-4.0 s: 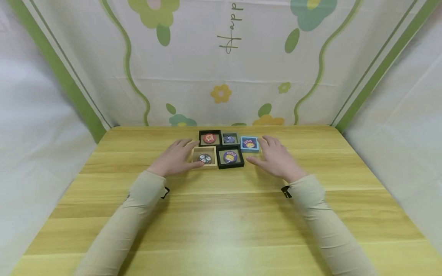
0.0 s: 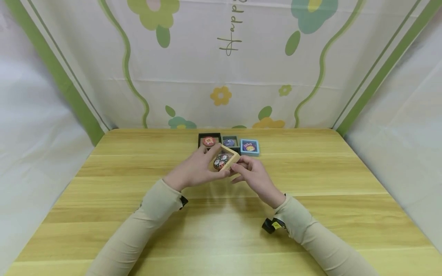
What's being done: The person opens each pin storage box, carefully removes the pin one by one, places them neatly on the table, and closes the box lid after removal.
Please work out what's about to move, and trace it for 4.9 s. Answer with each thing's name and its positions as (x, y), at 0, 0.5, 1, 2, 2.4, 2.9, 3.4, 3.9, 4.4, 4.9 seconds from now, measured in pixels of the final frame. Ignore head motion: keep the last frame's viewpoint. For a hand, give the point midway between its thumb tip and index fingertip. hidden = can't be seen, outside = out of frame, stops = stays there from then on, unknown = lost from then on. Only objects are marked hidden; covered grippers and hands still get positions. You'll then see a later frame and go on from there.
left hand: (227, 158) (227, 161) (225, 162) (228, 163) (229, 162) (230, 163) (230, 163) (229, 163) (230, 168) (230, 169)

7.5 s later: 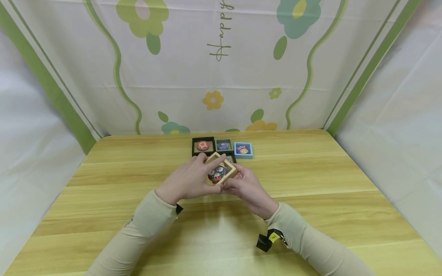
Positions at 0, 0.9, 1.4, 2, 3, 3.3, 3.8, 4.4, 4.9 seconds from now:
beige square display box with clear lid: (220, 170) (218, 169) (218, 169) (223, 160) (227, 156) (226, 157) (224, 159) stops
round dark pin with white and red figures: (217, 174) (215, 172) (215, 173) (221, 162) (226, 158) (225, 157) (226, 159) (226, 160) (223, 162)
left hand: (224, 174) (222, 171) (222, 171) (222, 161) (220, 157) (222, 155) (220, 153) (218, 150) (216, 146)
right hand: (223, 175) (221, 171) (220, 172) (229, 164) (233, 159) (233, 159) (232, 160) (231, 162) (230, 164)

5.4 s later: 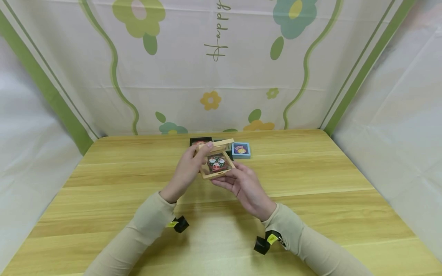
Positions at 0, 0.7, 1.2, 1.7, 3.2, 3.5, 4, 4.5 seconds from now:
beige square display box with clear lid: (216, 161) (217, 161) (218, 162) (219, 162) (222, 168) (222, 169) (217, 166) (214, 161)
round dark pin with white and red figures: (217, 163) (217, 164) (220, 166) (220, 166) (220, 171) (221, 173) (222, 171) (227, 167)
left hand: (211, 147) (210, 144) (214, 147) (214, 147) (218, 154) (216, 156) (213, 151) (207, 143)
right hand: (223, 166) (232, 154) (225, 160) (223, 163) (224, 171) (225, 171) (225, 167) (231, 163)

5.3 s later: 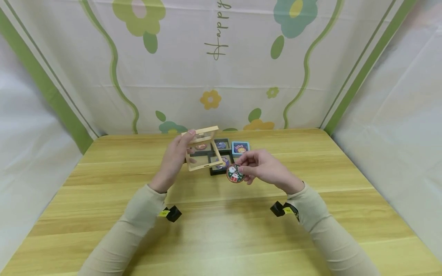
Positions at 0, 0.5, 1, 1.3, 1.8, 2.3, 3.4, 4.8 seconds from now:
beige square display box with clear lid: (203, 151) (202, 151) (204, 153) (206, 154) (208, 154) (207, 154) (205, 153) (163, 153)
round dark pin with white and red figures: (235, 174) (246, 177) (247, 182) (245, 186) stops
left hand: (196, 133) (194, 133) (198, 135) (199, 136) (200, 136) (199, 136) (197, 136) (155, 138)
right hand: (238, 170) (249, 174) (249, 180) (246, 182) (245, 182) (245, 183) (244, 176) (245, 176)

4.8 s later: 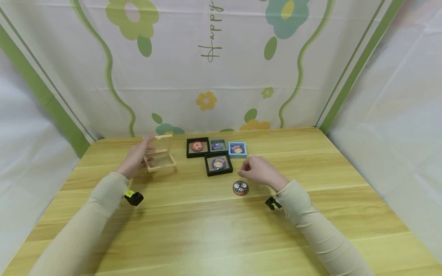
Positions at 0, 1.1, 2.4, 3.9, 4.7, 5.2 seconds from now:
left hand: (151, 140) (159, 131) (158, 142) (160, 158) stops

